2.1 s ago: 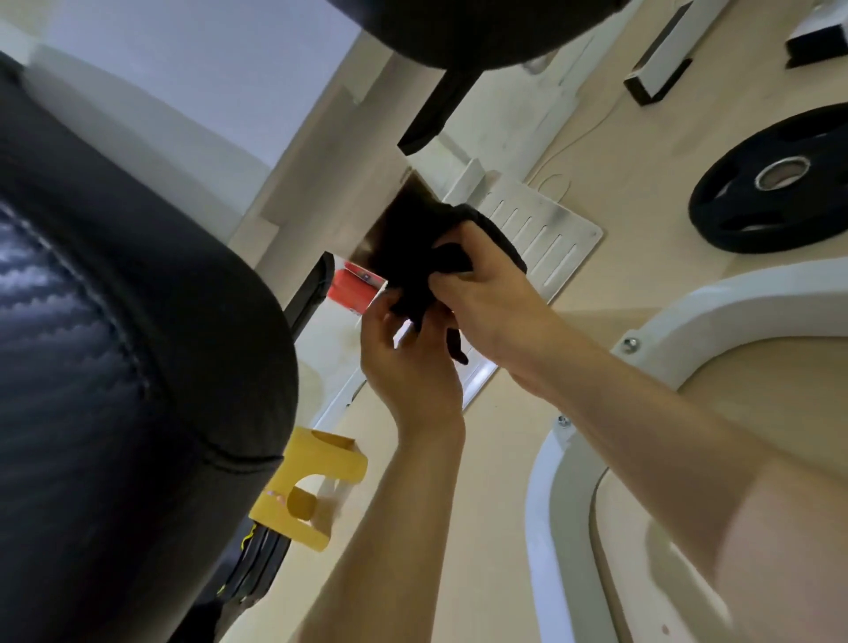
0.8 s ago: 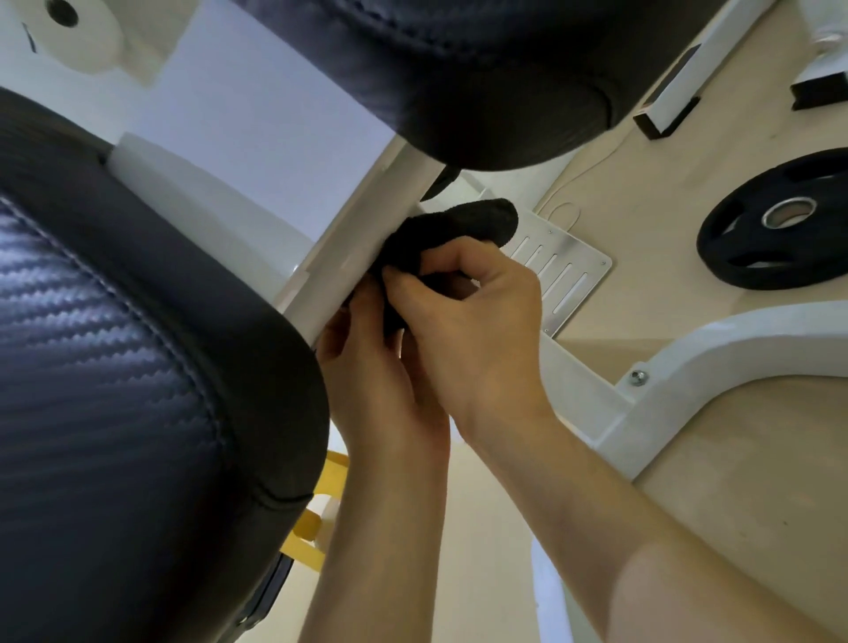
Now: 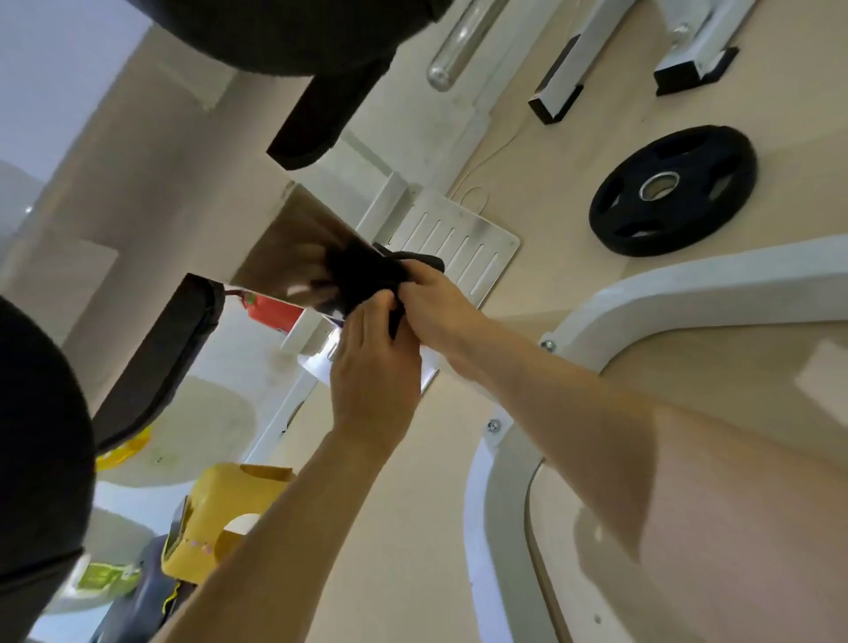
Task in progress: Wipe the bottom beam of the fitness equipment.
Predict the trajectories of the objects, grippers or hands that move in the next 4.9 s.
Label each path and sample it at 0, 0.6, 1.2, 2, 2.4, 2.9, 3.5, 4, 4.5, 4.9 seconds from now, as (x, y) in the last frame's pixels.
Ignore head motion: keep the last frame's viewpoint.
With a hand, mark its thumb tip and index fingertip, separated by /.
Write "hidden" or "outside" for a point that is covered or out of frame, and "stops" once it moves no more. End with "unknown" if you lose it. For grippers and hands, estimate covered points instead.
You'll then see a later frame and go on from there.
black cleaning cloth: (384, 276) (515, 340) (598, 375) (633, 312) (587, 242) (652, 292) (843, 251) outside outside outside
left hand: (400, 325)/(391, 302) (472, 380)/(495, 357) (562, 380)/(583, 346) (629, 330)/(602, 281) (543, 238)/(547, 220) (688, 318)/(648, 272) (812, 327)/(804, 260) outside outside outside
right hand: (400, 296)/(373, 274) (602, 390)/(591, 342) (624, 436)/(618, 385) (631, 338)/(643, 311) (670, 243)/(649, 227) (747, 320)/(718, 282) (833, 316)/(833, 239) outside outside outside

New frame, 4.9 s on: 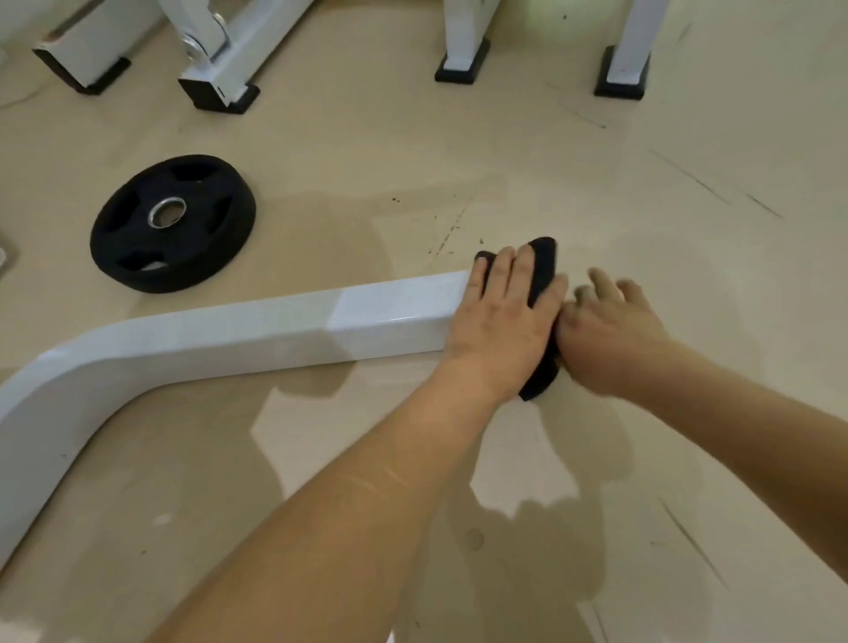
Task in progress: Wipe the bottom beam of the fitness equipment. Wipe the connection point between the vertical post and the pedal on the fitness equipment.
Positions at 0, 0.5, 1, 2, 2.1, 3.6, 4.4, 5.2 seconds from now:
black cleaning cloth: (541, 298) (457, 279) (504, 292) (572, 436) (619, 419) hidden hidden hidden
left hand: (539, 324)/(557, 254) (460, 324)/(443, 255) (408, 325)/(408, 270) (522, 302)/(511, 333) (580, 262)/(554, 311) unknown
right hand: (548, 344)/(566, 304) (468, 313)/(473, 242) (411, 316)/(405, 244) (581, 334)/(583, 312) (656, 276)/(639, 291) unknown

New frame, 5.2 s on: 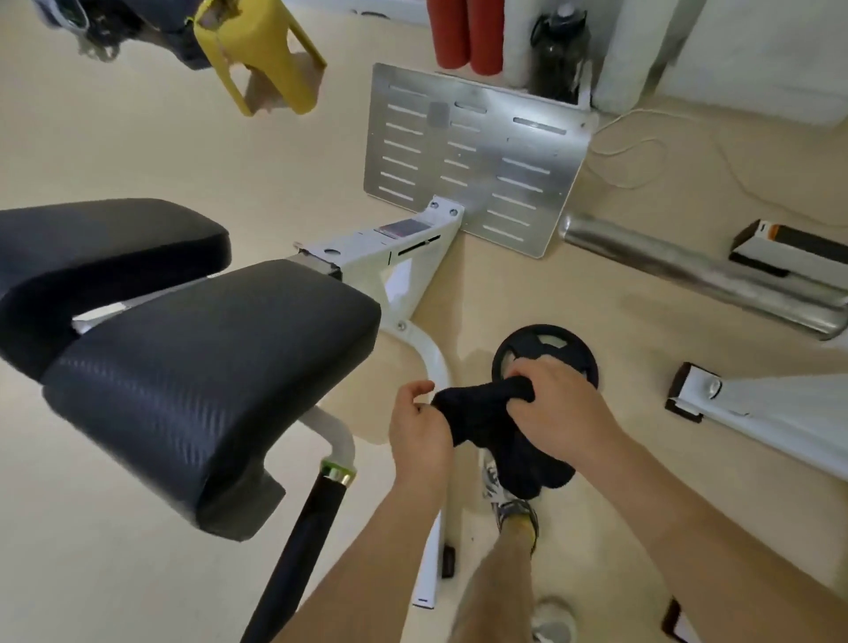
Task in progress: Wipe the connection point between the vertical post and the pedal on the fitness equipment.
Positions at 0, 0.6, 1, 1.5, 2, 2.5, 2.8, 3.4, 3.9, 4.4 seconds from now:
black cleaning cloth: (497, 424) (453, 330) (443, 340) (432, 328) (428, 322) (429, 293) (463, 251) (442, 262) (420, 239) (425, 268)
left hand: (429, 415)/(441, 385) (406, 344)/(415, 343) (429, 351)/(418, 340) (438, 337)/(423, 333) (409, 313)/(395, 275) (425, 306)/(426, 300) (451, 259)/(451, 250) (443, 293)/(436, 269) (428, 310)/(428, 302) (418, 275)/(413, 284)
right hand: (512, 396)/(503, 390) (467, 339)/(452, 327) (431, 358)/(434, 345) (431, 332)/(429, 343) (430, 334)/(426, 322) (447, 299)/(439, 284) (458, 289)/(459, 266) (442, 273)/(434, 261) (418, 263)/(418, 229) (422, 257)/(429, 228)

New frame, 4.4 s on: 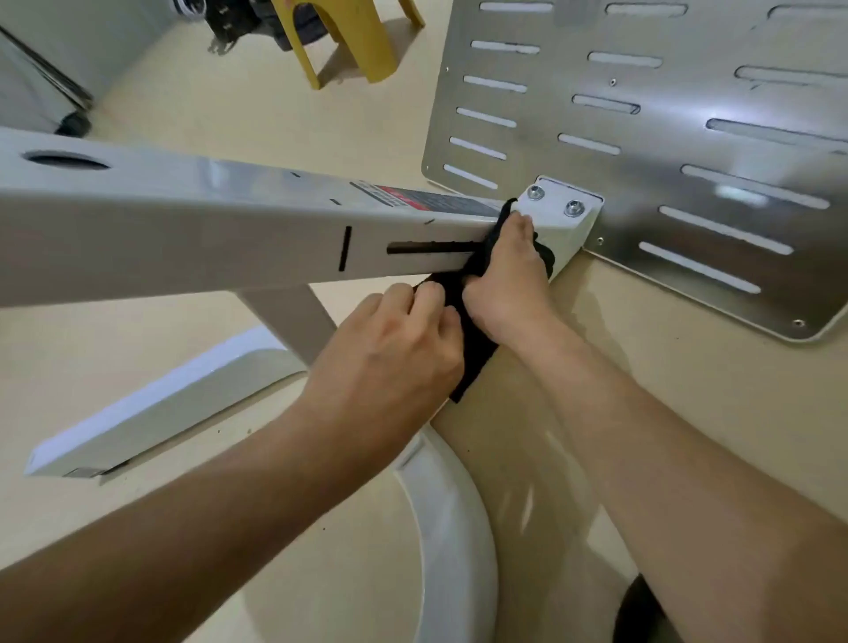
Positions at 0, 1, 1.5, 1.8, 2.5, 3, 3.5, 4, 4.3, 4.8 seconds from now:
black cleaning cloth: (466, 305) (353, 433) (407, 447) (403, 434) (408, 430) (421, 438) (471, 424) (429, 351) (483, 309) (466, 312)
left hand: (413, 313)/(414, 341) (296, 479)/(322, 444) (439, 534)/(425, 478) (397, 459)/(386, 462) (391, 503)/(402, 457) (441, 514)/(447, 449) (427, 392)/(436, 386) (473, 354)/(448, 313) (515, 292)/(497, 262) (527, 354)/(506, 285)
right hand: (473, 279)/(505, 215) (360, 383)/(368, 345) (455, 485)/(458, 499) (413, 466)/(422, 407) (416, 479)/(417, 458) (445, 507)/(425, 478) (490, 444)/(474, 416) (499, 405)/(487, 353) (541, 348)/(541, 298) (518, 355)/(510, 308)

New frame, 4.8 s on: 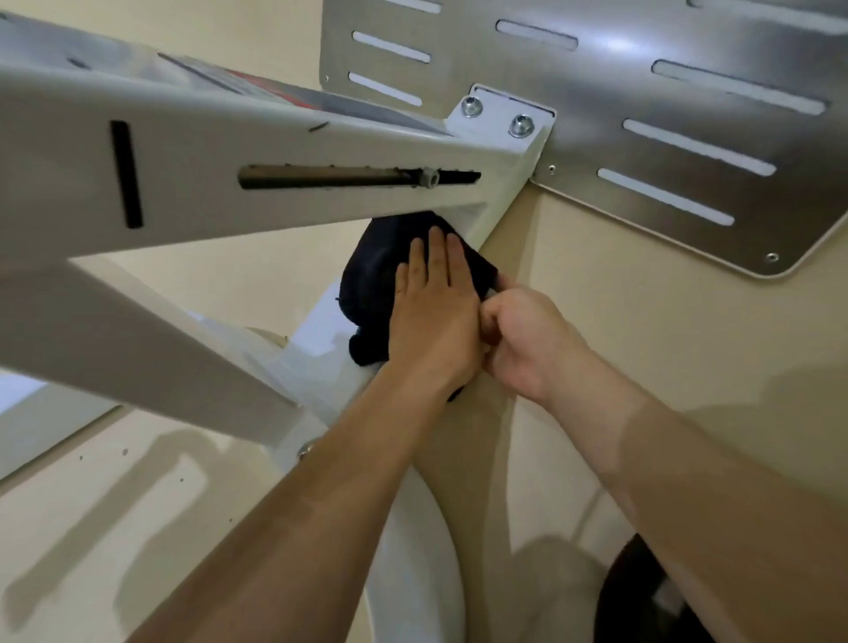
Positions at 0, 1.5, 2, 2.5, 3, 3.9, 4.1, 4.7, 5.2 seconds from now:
black cleaning cloth: (398, 272) (546, 217) (432, 396) (459, 407) outside (481, 519) (469, 577) outside hidden
left hand: (477, 319)/(446, 233) (468, 305)/(478, 276) (379, 407)/(378, 418) (379, 407)/(384, 411) outside (437, 545)/(429, 477) outside/(452, 568) outside unknown
right hand: (468, 322)/(454, 262) (488, 246)/(528, 172) (381, 437)/(375, 431) (385, 443)/(376, 429) outside (449, 564)/(436, 529) outside/(437, 571) outside unknown

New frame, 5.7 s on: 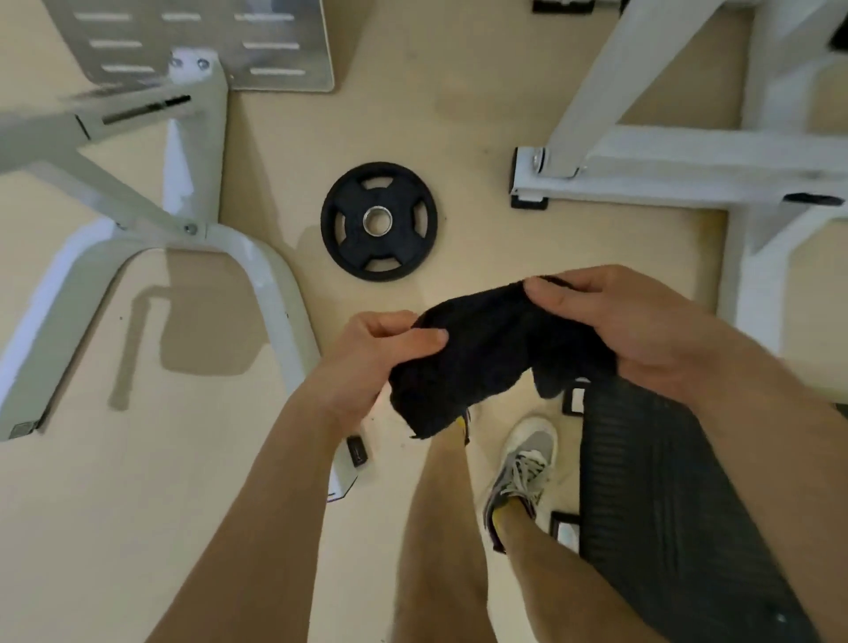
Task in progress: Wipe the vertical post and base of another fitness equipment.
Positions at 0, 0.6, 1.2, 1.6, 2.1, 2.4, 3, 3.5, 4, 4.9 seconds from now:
black cleaning cloth: (490, 345) (764, 164) outside outside outside outside (676, 8) (624, 121) (577, 101) outside
left hand: (451, 341)/(455, 344) outside outside outside outside outside (636, 35)/(643, 42) (628, 69)/(627, 45) (591, 29)/outside outside
right hand: (519, 289)/(504, 315) outside outside outside outside outside outside (680, 42)/(676, 45) (623, 66)/(612, 44) (560, 52)/outside

